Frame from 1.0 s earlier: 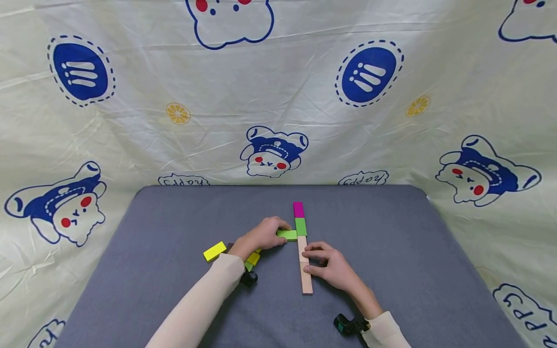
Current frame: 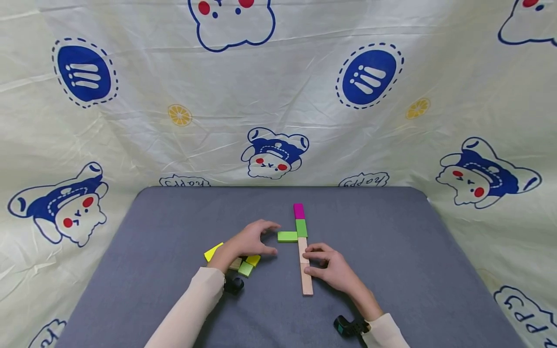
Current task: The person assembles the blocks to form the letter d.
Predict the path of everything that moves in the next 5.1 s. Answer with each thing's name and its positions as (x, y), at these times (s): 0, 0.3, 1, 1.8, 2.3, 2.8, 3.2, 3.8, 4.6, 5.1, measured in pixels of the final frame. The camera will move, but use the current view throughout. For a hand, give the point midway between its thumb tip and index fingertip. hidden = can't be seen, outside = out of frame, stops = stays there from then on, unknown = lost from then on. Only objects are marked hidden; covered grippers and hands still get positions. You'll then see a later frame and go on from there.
yellow rectangular block: hidden (255, 242) (254, 241) (256, 236) (264, 237) stops
left hand: (289, 237) (279, 239) (268, 239) (272, 235) (278, 236) (280, 238) (281, 238) (277, 241) (264, 253) (260, 253)

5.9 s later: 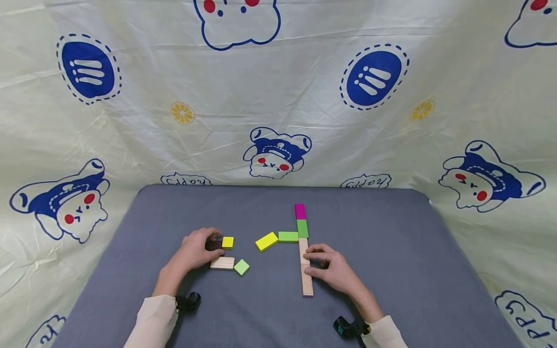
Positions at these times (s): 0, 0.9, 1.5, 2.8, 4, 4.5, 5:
dark purple rectangular block: (213, 244) (210, 242) (247, 250) (251, 259) stops
natural wood rectangular block: (223, 263) (223, 263) hidden (206, 260) (197, 262) stops
yellow rectangular block: hidden hidden (192, 255) (189, 254) (182, 255) (180, 254) (179, 251)
small light green square block: (242, 267) (242, 267) (242, 267) hidden (212, 262) stops
left hand: (233, 241) (222, 242) (259, 252) (263, 260) (259, 255) stops

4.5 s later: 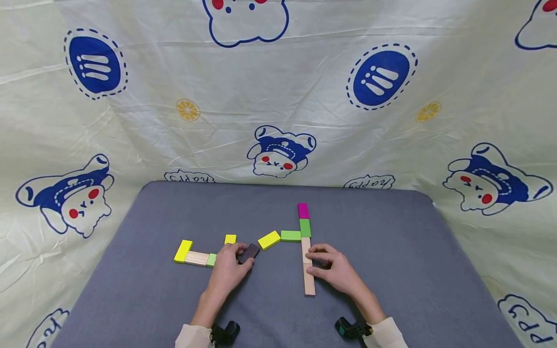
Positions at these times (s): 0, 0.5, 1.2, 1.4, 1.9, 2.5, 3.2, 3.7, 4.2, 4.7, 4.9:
left hand: (260, 253) (263, 254) (265, 253) (264, 253) (254, 244) (222, 252) (216, 261) (214, 260) (215, 262) (220, 264) (222, 266)

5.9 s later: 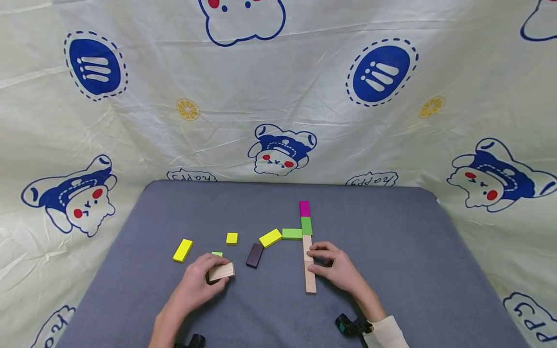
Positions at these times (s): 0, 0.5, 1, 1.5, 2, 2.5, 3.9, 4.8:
natural wood rectangular block: (221, 272) (231, 272) (243, 275) (248, 284) (248, 288) (249, 287) (255, 281) (254, 281)
left hand: (239, 270) (248, 270) (259, 275) (264, 283) (262, 285) (252, 284) (261, 274) (233, 251)

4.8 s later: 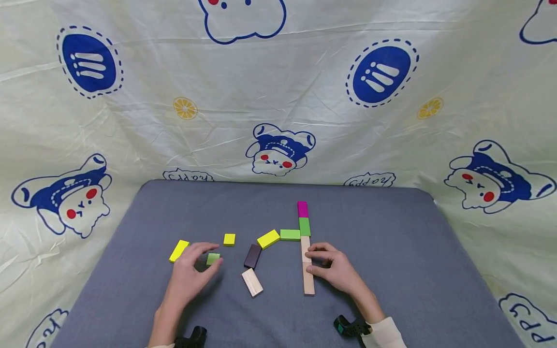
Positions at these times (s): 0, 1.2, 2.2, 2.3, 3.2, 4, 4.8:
yellow rectangular block: (178, 250) (184, 252) (191, 258) (193, 258) (215, 269) (239, 278) (256, 287)
left hand: (231, 252) (198, 246) (205, 253) (208, 253) (231, 265) (253, 278) (269, 287)

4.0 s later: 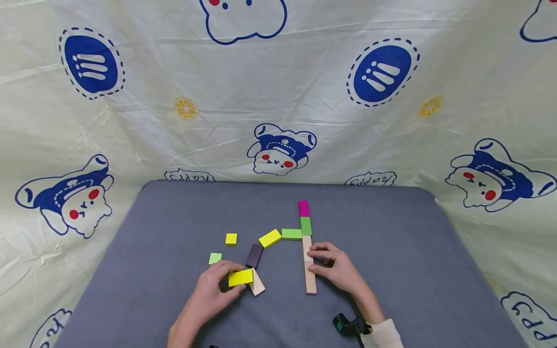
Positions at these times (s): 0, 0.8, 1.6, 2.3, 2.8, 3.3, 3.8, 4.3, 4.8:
yellow rectangular block: (241, 277) (258, 287) (271, 298) (273, 303) (274, 300) (275, 300) (275, 300) (276, 301) (279, 301)
left hand: (255, 277) (271, 287) (283, 299) (284, 303) (284, 300) (273, 287) (271, 291) (275, 292) (281, 296)

